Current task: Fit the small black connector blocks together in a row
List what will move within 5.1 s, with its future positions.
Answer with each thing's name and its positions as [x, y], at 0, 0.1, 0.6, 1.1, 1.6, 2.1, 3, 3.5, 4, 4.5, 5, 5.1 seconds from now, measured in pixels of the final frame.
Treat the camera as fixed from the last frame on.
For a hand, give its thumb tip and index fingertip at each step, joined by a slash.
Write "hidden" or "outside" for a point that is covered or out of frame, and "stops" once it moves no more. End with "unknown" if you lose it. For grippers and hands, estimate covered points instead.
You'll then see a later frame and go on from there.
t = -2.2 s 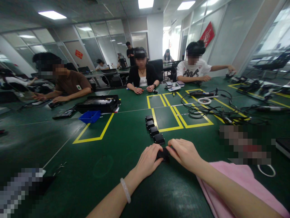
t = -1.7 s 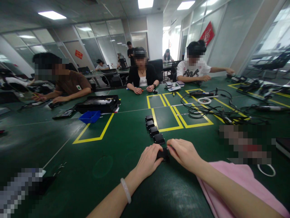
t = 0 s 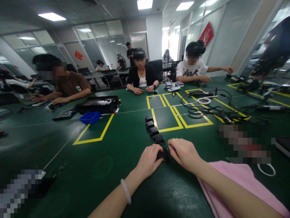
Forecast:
right hand: [170, 146]/[169, 147] [169, 147]/[170, 149] [167, 149]/[168, 149] [167, 149]/[170, 152] [169, 147]/[168, 148] [170, 146]/[166, 141] [170, 147]/[165, 145] [170, 147]/[166, 146] [169, 147]/[166, 146] [168, 148]/[169, 150] stops

